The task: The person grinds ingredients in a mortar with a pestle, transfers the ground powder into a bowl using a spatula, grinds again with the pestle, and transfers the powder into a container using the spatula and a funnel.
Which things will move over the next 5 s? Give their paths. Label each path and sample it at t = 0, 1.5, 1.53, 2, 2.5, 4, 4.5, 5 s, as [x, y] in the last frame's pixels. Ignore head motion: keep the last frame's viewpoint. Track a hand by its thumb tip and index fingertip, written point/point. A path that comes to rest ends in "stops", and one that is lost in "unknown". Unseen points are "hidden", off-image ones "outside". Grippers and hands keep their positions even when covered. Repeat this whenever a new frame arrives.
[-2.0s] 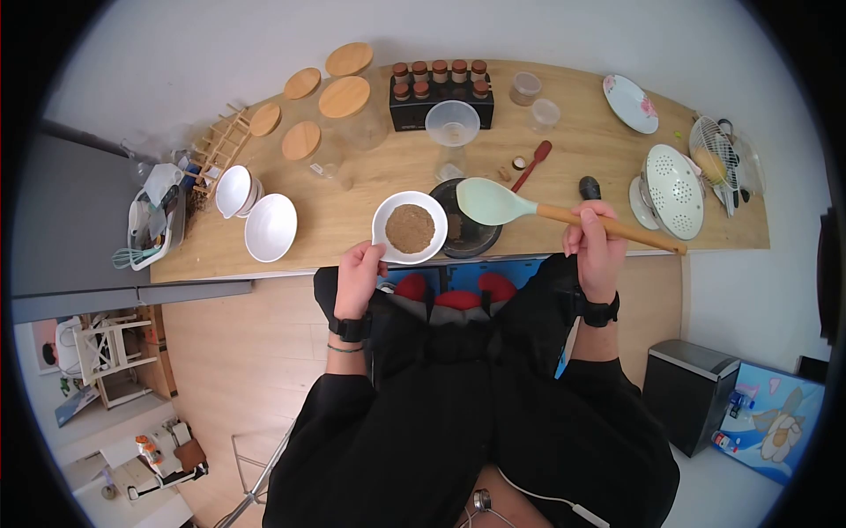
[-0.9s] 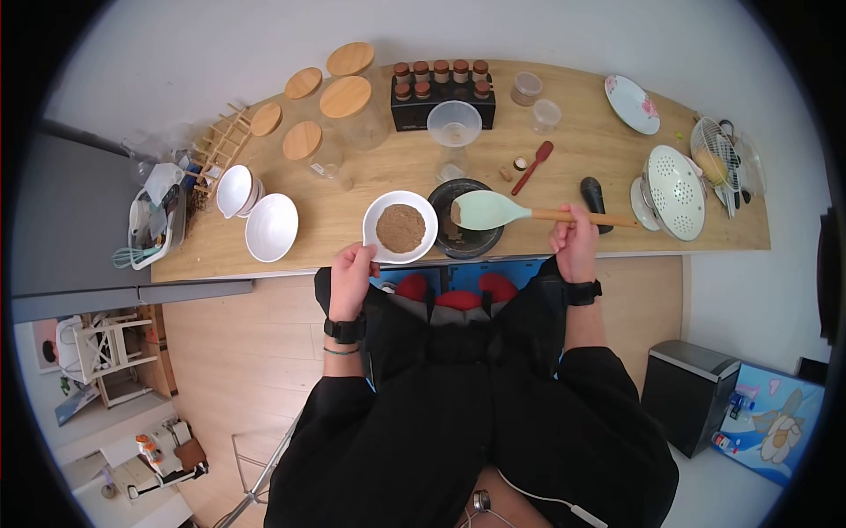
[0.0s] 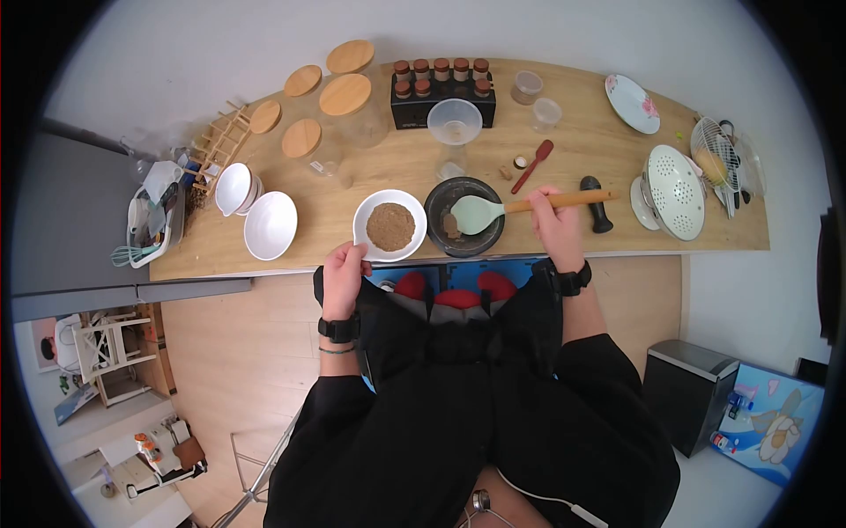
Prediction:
mint green spatula with wooden handle: [520, 206] [547, 208] [547, 208] [521, 209] [520, 216] [522, 214] [520, 214] [519, 207]
right hand: [533, 195]/[528, 201] [582, 203]/[571, 207] [576, 202]/[567, 207] [543, 195]/[533, 204] [553, 207]/[539, 212] [546, 201]/[538, 208] [523, 211]/[522, 207] [521, 207]/[517, 205]

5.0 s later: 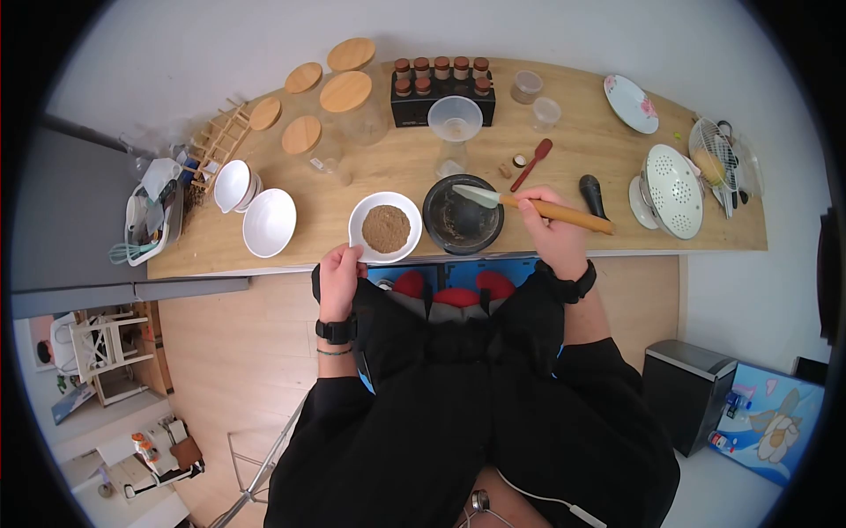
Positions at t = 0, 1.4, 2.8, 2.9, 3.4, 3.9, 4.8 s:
mint green spatula with wooden handle: [520, 203] [519, 210] [531, 236] [532, 236] [518, 227] stops
right hand: [522, 203]/[517, 201] [512, 196]/[522, 201] [532, 236]/[537, 232] [530, 235]/[534, 233] [521, 232]/[525, 226] [528, 227]/[530, 220] [545, 224]/[535, 218]

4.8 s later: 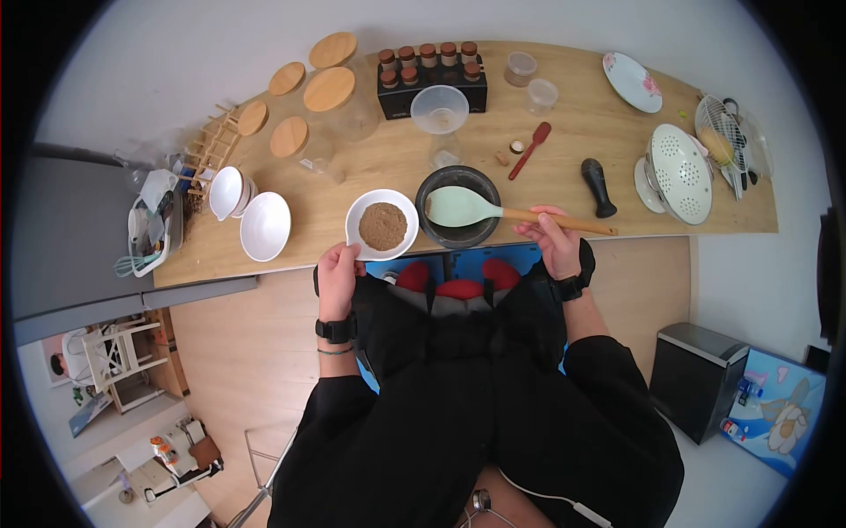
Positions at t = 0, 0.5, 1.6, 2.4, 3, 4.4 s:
white bowl with brown powder: [382, 224] [381, 225] [396, 220] [376, 224] [377, 230] [414, 218]
mint green spatula with wooden handle: [513, 214] [514, 212] [518, 220] [545, 220] [547, 243] [544, 227]
left hand: [356, 243]/[359, 260] [354, 244]/[360, 258] [367, 242]/[375, 254] [354, 244]/[359, 259] [355, 253]/[360, 268] [386, 238]/[396, 251]
right hand: [543, 216]/[533, 208] [547, 214]/[536, 207] [553, 238]/[542, 224] [571, 224]/[568, 216] [568, 244]/[561, 239] [601, 228]/[586, 227]

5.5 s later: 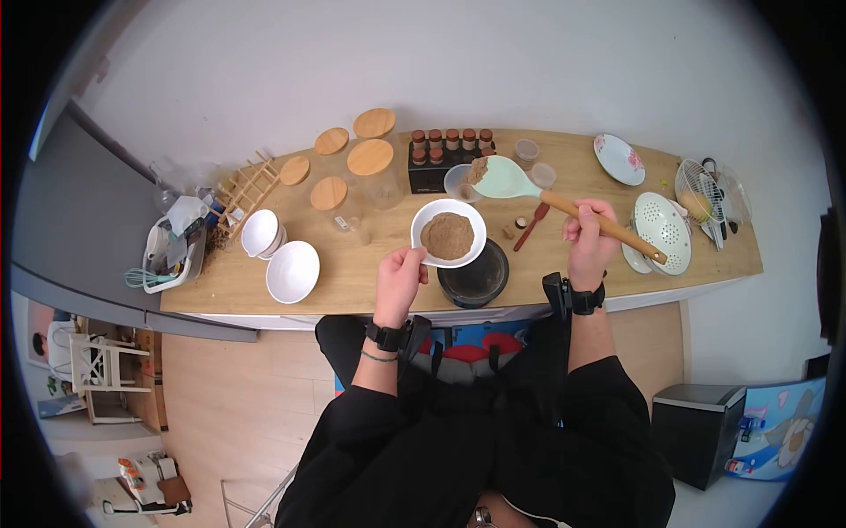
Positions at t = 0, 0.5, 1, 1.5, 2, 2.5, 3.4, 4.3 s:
white bowl with brown powder: [448, 234] [449, 235] [451, 238] [455, 245] [455, 242] [454, 237] [446, 257] [398, 270]
mint green spatula with wooden handle: [553, 199] [553, 203] [550, 203] [564, 194] [540, 184] [533, 194] [561, 203] [562, 216]
left hand: [420, 249]/[427, 262] [423, 250]/[428, 265] [423, 252]/[429, 268] [428, 259]/[431, 274] [428, 256]/[433, 270] [427, 251]/[431, 266] [416, 271]/[423, 285] [387, 287]/[392, 304]
right hand: [584, 206]/[578, 204] [583, 212]/[577, 208] [579, 214]/[573, 207] [595, 211]/[590, 202] [553, 205]/[551, 193] [549, 212]/[544, 199] [589, 225]/[584, 214] [568, 218]/[565, 214]

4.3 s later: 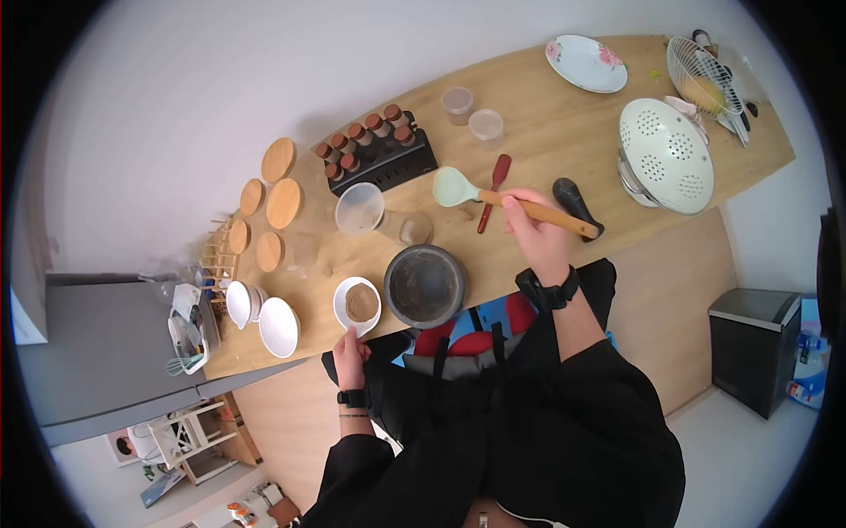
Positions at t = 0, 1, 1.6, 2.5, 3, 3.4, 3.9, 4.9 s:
mint green spatula with wooden handle: [500, 199] [405, 205] [364, 251] [454, 193] [468, 192] [432, 197] [415, 202] [448, 239]
clear plastic funnel: [360, 209] [364, 210] [363, 209] [360, 212] [359, 212] [306, 229] [302, 232] [300, 225]
clear glass bottle: [402, 226] [402, 226] [402, 226] [402, 226] [401, 227] [347, 242] [343, 247] [336, 248]
left hand: [350, 328]/[361, 342] [331, 209]/[346, 215] [335, 212]/[344, 220] [329, 234]/[340, 223] [394, 228]/[380, 208] [341, 236]/[329, 235] [337, 239]/[328, 237] [395, 305]/[396, 304]
right hand: [508, 201]/[504, 194] [427, 222]/[416, 206] [392, 289]/[373, 278] [450, 193]/[450, 190] [460, 198]/[462, 191] [429, 204]/[428, 197] [411, 208]/[413, 204] [438, 243]/[444, 238]

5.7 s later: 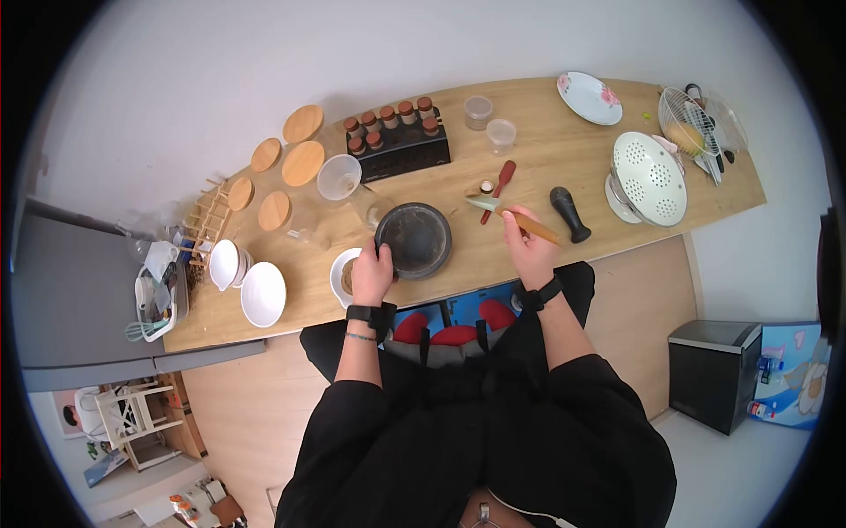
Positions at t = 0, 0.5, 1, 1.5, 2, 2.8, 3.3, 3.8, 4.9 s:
white bowl with brown powder: [349, 273] [349, 273] [349, 273] [349, 273] [349, 273] [356, 276] [357, 275] [432, 332] [465, 315]
mint green spatula with wooden handle: [509, 215] [477, 222] [487, 247] [484, 256] [493, 246] [520, 271] [511, 275] [495, 281] [486, 320]
left hand: [385, 244]/[385, 246] [378, 227]/[374, 227] [376, 233]/[378, 249] [374, 231]/[376, 245] [375, 233]/[377, 245] [352, 304]/[364, 321] [344, 302]/[358, 311] [404, 342]/[404, 357] [440, 323]/[437, 336]
right hand: [506, 216]/[507, 210] [476, 235]/[480, 220] [487, 260]/[490, 240] [483, 268]/[486, 253] [494, 261]/[499, 241] [515, 278]/[520, 265] [510, 276]/[517, 266] [494, 286]/[498, 272] [484, 328]/[487, 315]

